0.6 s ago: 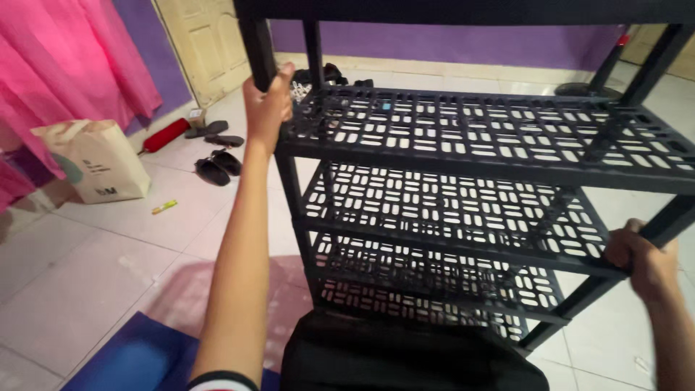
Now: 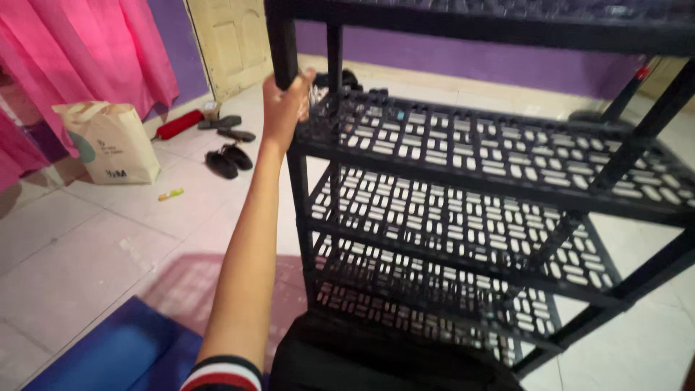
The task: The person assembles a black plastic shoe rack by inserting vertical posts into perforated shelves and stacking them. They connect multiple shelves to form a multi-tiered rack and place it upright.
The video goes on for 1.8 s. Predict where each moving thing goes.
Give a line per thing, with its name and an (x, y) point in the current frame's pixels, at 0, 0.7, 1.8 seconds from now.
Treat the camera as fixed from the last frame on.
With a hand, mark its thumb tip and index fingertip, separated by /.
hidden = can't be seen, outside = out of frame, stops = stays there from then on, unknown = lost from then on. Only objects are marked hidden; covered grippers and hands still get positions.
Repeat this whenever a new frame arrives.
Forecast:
black plastic shoe rack: (456, 201) (463, 192) (514, 241)
left hand: (309, 75)/(300, 91) (252, 19)/outside (480, 244)/(484, 131)
right hand: (689, 199)/(680, 207) outside (663, 224)/outside

